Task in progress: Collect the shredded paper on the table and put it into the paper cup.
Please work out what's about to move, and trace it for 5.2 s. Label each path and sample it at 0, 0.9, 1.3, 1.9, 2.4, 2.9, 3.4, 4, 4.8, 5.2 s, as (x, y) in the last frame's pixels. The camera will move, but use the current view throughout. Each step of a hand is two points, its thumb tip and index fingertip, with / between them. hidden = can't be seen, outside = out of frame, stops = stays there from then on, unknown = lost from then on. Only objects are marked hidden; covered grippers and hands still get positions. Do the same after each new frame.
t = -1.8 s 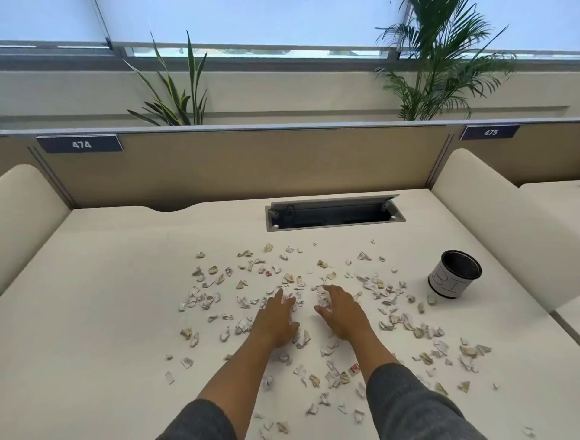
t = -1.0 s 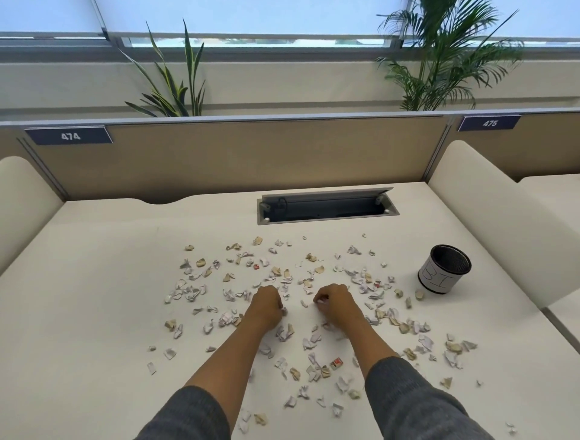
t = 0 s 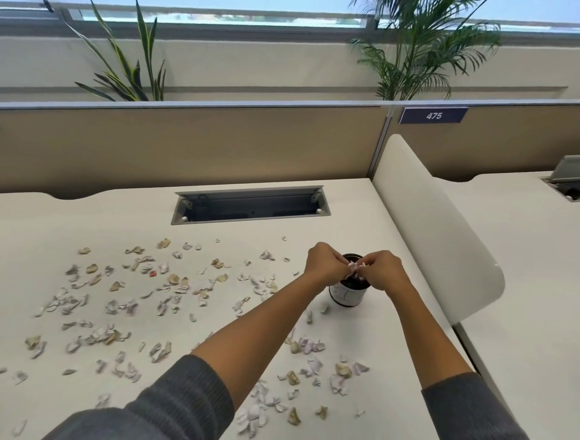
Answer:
bunch of white and tan paper scraps: hidden hidden (290, 331) (296, 333) (351, 264) hidden hidden hidden hidden hidden
bunch of white and tan paper scraps: hidden hidden hidden hidden hidden hidden hidden (278, 333) (268, 343) hidden
left hand: (354, 269)/(348, 270) (281, 315)/(289, 292) (266, 337)/(277, 318) (245, 324)/(255, 325) (257, 322)/(263, 323) (340, 268)/(345, 265) (334, 255)/(341, 252) (277, 343)/(288, 313) (262, 336)/(260, 333) (256, 335)/(263, 333)
right hand: (359, 269)/(356, 269) (301, 311)/(301, 292) (284, 341)/(289, 312) (294, 331)/(290, 330) (350, 265)/(350, 262) (364, 265)/(356, 260) (363, 261)/(356, 257) (296, 290)/(291, 284) (276, 324)/(269, 303) (292, 346)/(279, 325)

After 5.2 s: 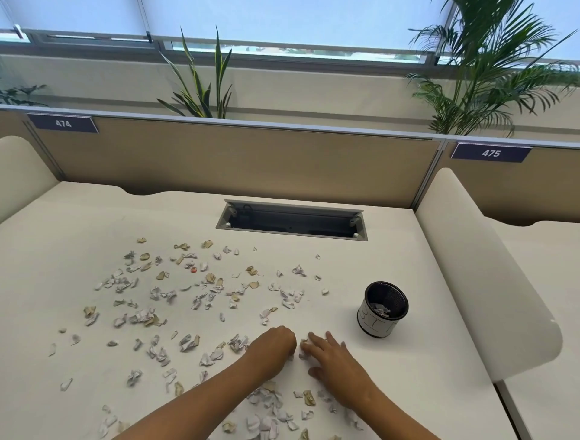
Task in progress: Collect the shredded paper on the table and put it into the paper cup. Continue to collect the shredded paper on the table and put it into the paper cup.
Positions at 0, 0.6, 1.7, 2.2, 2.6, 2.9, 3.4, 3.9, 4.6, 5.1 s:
bunch of white and tan paper scraps: hidden hidden (355, 316) (385, 308) hidden hidden hidden hidden hidden hidden
bunch of white and tan paper scraps: (362, 405) (362, 405) (362, 405) (362, 405) (362, 405) (362, 405) (349, 408) (385, 361) hidden hidden
bunch of white paper scraps: (333, 383) (333, 383) (333, 383) (333, 383) (333, 383) (333, 383) (330, 394) (325, 396) (351, 360) (388, 289)
left hand: (278, 347)/(285, 346) (279, 358)/(283, 356) (350, 315)/(355, 314) (380, 300)/(384, 286) (336, 340)/(342, 328) (338, 395)/(335, 360) (333, 408)/(338, 382) (320, 392)/(324, 392) (353, 357)/(351, 353) (387, 296)/(385, 291)
right hand: (312, 366)/(302, 342) (324, 352)/(318, 355) (402, 314)/(395, 300) (412, 324)/(405, 313) (403, 343)/(393, 333) (371, 385)/(372, 373) (339, 410)/(340, 400) (375, 360)/(371, 357) (392, 298)/(389, 289) (410, 304)/(408, 297)

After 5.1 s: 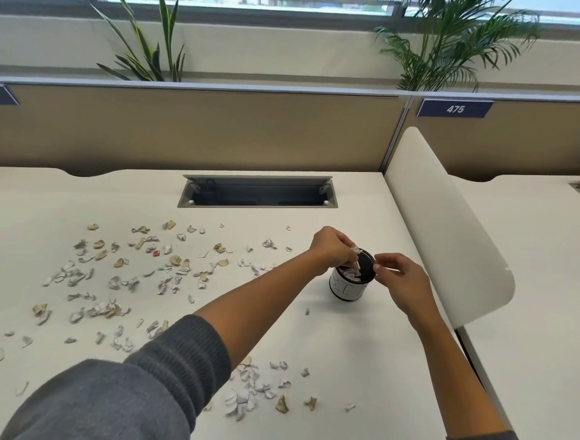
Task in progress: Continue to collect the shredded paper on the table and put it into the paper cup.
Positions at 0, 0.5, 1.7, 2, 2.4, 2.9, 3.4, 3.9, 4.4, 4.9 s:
handful of white and tan paper scraps: hidden hidden (309, 391) (300, 381) (287, 366) (270, 347) (247, 325) (236, 334) (254, 337) (239, 328)
small bunch of paper scraps: hidden hidden hidden hidden hidden (276, 400) (264, 389) (273, 376) (252, 336) hidden
left hand: (355, 261)/(354, 256) (345, 273)/(348, 277) (309, 413)/(315, 401) (302, 399)/(307, 399) (287, 364)/(290, 364) (273, 335)/(277, 342) (247, 316)/(251, 323) (238, 323)/(243, 329) (254, 322)/(272, 324) (240, 317)/(251, 317)
right hand: (378, 267)/(376, 260) (372, 275)/(371, 269) outside (340, 426)/(336, 428) (312, 359)/(313, 360) (294, 358)/(299, 349) (246, 410)/(256, 370) (267, 381)/(267, 382) (259, 323)/(256, 322) (266, 359)/(272, 324)

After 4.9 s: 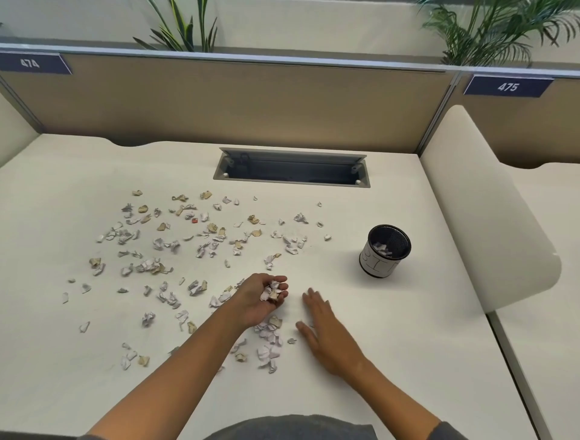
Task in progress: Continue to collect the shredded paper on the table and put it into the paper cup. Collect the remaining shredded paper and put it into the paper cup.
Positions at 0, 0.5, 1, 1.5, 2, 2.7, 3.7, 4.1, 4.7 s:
handful of white and tan paper scraps: (272, 292) (275, 290) (314, 269) (374, 230) (385, 249) hidden hidden hidden hidden
bunch of white paper scraps: (267, 357) (267, 357) (267, 357) (267, 357) (267, 357) (267, 357) (296, 323) (314, 301) (393, 234)
bunch of white and tan paper scraps: (269, 327) (269, 327) (269, 327) (269, 327) (269, 327) (269, 327) (266, 322) (267, 321) (295, 297)
left hand: (275, 282)/(286, 283) (281, 279)/(291, 280) (317, 258)/(328, 257) (367, 212)/(387, 216) (371, 192)/(402, 213) (288, 266)/(295, 264) (271, 338)/(278, 317) (263, 323)/(267, 321) (291, 297)/(293, 293)
right hand: (298, 321)/(304, 292) (314, 352)/(303, 343) (358, 282)/(356, 279) (404, 243)/(399, 230) (411, 245)/(407, 234) (299, 316)/(297, 305) (295, 324)/(294, 326) (315, 304)/(313, 304) (391, 233)/(390, 232)

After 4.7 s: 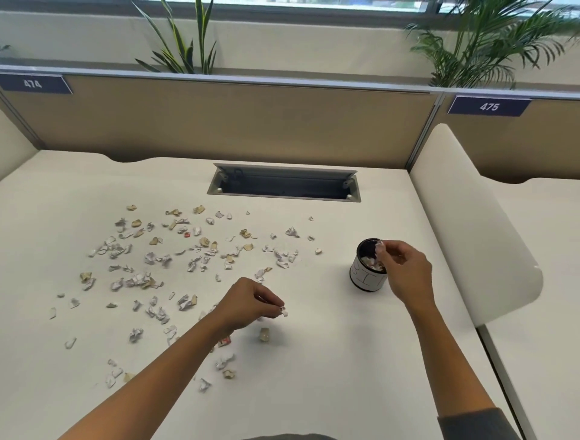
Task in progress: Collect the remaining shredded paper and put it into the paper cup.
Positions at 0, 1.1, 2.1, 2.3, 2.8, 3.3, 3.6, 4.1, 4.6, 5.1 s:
bunch of white and tan paper scraps: (283, 311) (370, 255) hidden hidden hidden hidden hidden hidden hidden hidden
bunch of tan, white and red paper scraps: (265, 335) (265, 335) (265, 335) (265, 335) (265, 335) (265, 335) (259, 331) (227, 340) (256, 319) (368, 249)
left hand: (279, 312)/(281, 308) (365, 252)/(370, 249) (255, 287)/(266, 269) (265, 302)/(269, 281) (258, 326)/(264, 326) (248, 308)/(253, 304) (216, 290)/(216, 282) (193, 295)/(193, 289) (210, 297)/(211, 291) (274, 280)/(275, 275)
right hand: (378, 247)/(377, 246) (402, 263)/(399, 253) (354, 267)/(346, 260) (344, 274)/(335, 268) (314, 296)/(304, 294) (284, 318)/(276, 316) (247, 339)/(251, 317) (216, 341)/(222, 330) (260, 322)/(257, 320) (367, 253)/(367, 252)

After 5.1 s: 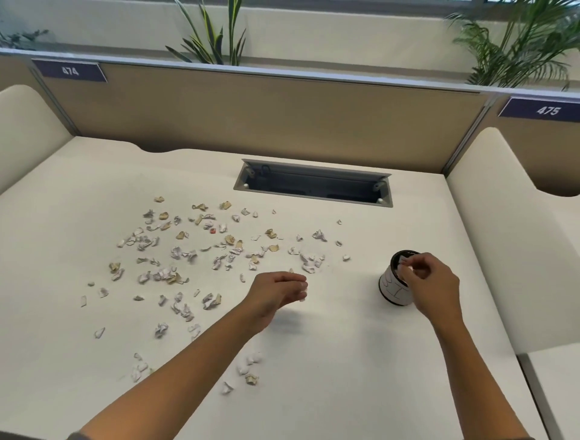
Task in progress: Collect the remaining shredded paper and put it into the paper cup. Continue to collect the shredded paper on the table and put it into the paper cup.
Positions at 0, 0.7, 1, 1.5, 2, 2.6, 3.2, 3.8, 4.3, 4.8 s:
bunch of white paper scraps: (310, 262) (310, 262) (310, 262) hidden hidden hidden (305, 278) (307, 267) (354, 266) (417, 261)
bunch of white paper scraps: (319, 236) (319, 236) (319, 236) (319, 236) (319, 236) hidden hidden (343, 281) (411, 262) hidden
left hand: (303, 288)/(304, 283) (402, 252)/(406, 254) (391, 261)/(401, 260) (317, 269)/(321, 251) (301, 269)/(313, 266) (300, 276)/(301, 282) (296, 272)/(302, 273) (306, 270)/(309, 267) (353, 270)/(358, 269) (412, 260)/(415, 258)
right hand: (403, 267)/(404, 266) (439, 272)/(444, 259) (432, 267)/(431, 255) (365, 252)/(360, 245) (337, 242)/(329, 232) (330, 253)/(321, 253) (350, 254)/(348, 251) (345, 282)/(337, 282) (412, 263)/(412, 258) (431, 261)/(426, 256)

